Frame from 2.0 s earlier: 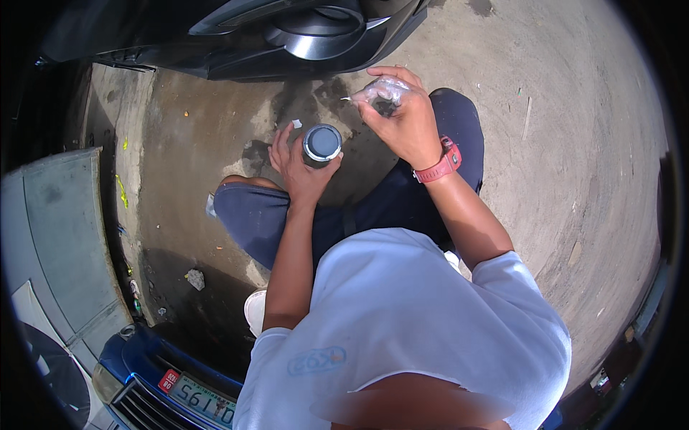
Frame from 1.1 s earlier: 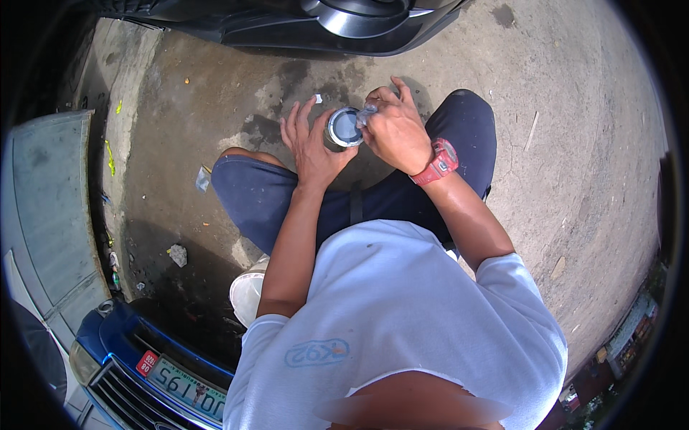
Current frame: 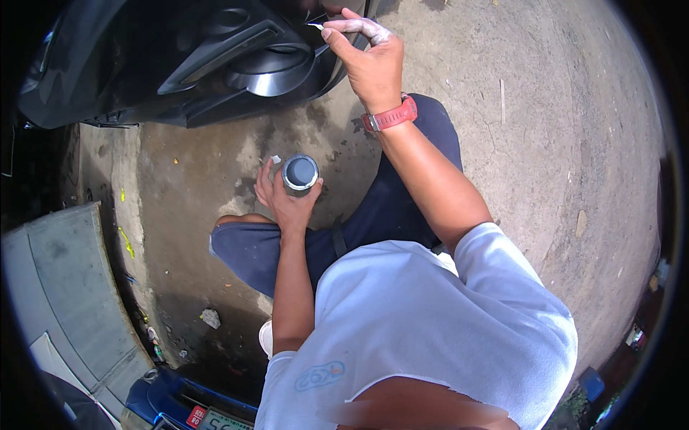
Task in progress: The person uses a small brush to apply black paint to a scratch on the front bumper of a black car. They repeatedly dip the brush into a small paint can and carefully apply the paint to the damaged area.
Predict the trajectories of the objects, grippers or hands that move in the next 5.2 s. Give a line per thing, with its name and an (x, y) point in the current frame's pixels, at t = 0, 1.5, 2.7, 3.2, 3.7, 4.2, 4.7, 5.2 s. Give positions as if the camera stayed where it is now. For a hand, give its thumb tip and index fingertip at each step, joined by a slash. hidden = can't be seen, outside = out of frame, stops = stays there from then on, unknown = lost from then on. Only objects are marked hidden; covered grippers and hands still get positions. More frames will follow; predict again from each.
small white touch-up brush: (317, 26) (314, 26) (315, 165) (315, 162) (327, 57) (321, 24) stops
right hand: (325, 31)/(325, 28) (321, 31)/(323, 27) (322, 171)/(321, 165) (324, 169)/(322, 163) (333, 66)/(333, 59) (328, 31)/(329, 26) stops

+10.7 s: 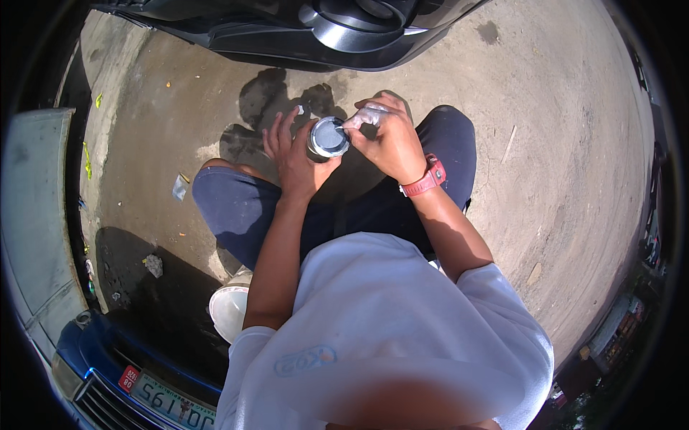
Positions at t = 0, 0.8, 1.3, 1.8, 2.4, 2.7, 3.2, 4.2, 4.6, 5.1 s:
small open paint can: (327, 139) (305, 138) (304, 139) (304, 139) (305, 139) (306, 139) (319, 141) (323, 142) (312, 140) (305, 139)
small white touch-up brush: (340, 127) (433, 12) (428, 8) (432, 10) (433, 8) (436, 9) (347, 129) (338, 136) (420, 45) (432, 11)
left hand: (334, 153)/(315, 121) (320, 152)/(296, 128) (319, 155)/(295, 131) (319, 155)/(295, 130) (319, 155)/(294, 130) (320, 155)/(294, 130) (331, 156)/(308, 126) (332, 155)/(313, 125) (325, 154)/(303, 126) (320, 154)/(296, 129)
right hand: (354, 130)/(354, 121) (438, 21)/(436, 19) (430, 16)/(432, 13) (438, 18)/(435, 18) (436, 17)/(439, 14) (440, 17)/(440, 16) (355, 134)/(356, 126) (346, 138)/(345, 131) (417, 57)/(421, 50) (433, 19)/(437, 16)

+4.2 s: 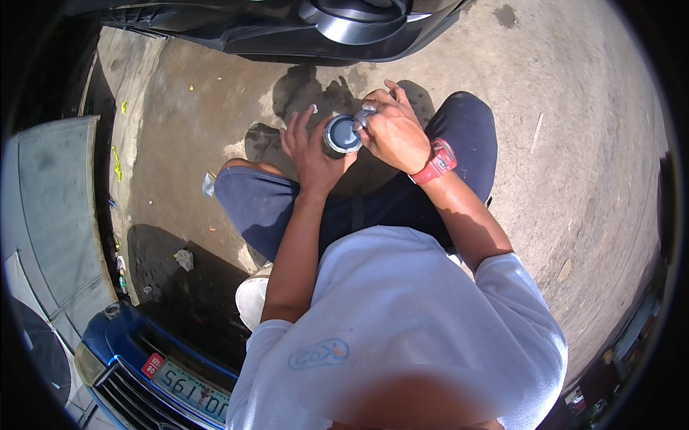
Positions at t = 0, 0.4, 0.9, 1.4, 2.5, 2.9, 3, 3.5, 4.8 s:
small open paint can: (342, 135) (332, 134) (326, 134) stops
small white touch-up brush: (355, 129) (425, 31) outside stops
left hand: (353, 149)/(331, 119) (346, 147)/(321, 121) (341, 148)/(315, 124) stops
right hand: (363, 131)/(362, 124) (424, 44)/(428, 37) (435, 3)/outside (433, 0)/outside (436, 1)/outside (432, 0)/outside stops

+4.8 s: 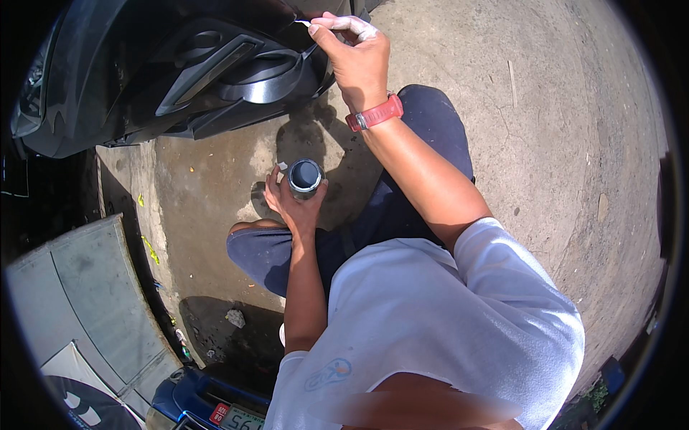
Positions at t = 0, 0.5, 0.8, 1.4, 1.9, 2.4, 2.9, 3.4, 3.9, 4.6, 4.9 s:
small white touch-up brush: (305, 23) (308, 85) (321, 163) (321, 166) (310, 25) (306, 23) (306, 24) (303, 26) (307, 22) (298, 33) (300, 28)
right hand: (311, 29)/(312, 24) (319, 92)/(316, 83) (331, 167)/(327, 162) (327, 165)/(325, 162) (316, 31)/(322, 24) (312, 30)/(318, 23) (312, 30)/(318, 23) (309, 32)/(316, 25) (311, 29)/(317, 22) (303, 40)/(308, 33) (304, 36)/(308, 28)

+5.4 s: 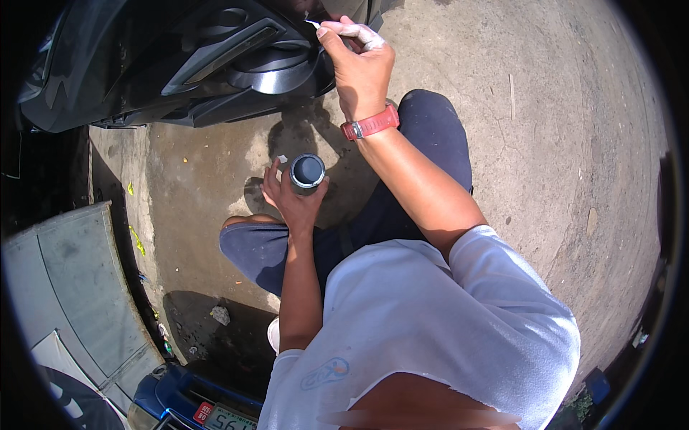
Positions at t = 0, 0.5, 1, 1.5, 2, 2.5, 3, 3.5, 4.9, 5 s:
small open paint can: (307, 173) (307, 173) (307, 173) (307, 173) (308, 173) (307, 173) (307, 173) (315, 170) stops
small white touch-up brush: (314, 25) (310, 26) (312, 26) (309, 27) (321, 22) (317, 23) (342, 39) (331, 145) (334, 139) (342, 114)
right hand: (324, 29)/(321, 31) (320, 31)/(317, 33) (318, 33)/(317, 32) (315, 34)/(316, 31) (324, 31)/(327, 26) (322, 33)/(326, 27) (347, 49)/(348, 46) (342, 150)/(340, 144) (343, 143)/(342, 139) (347, 120)/(345, 115)

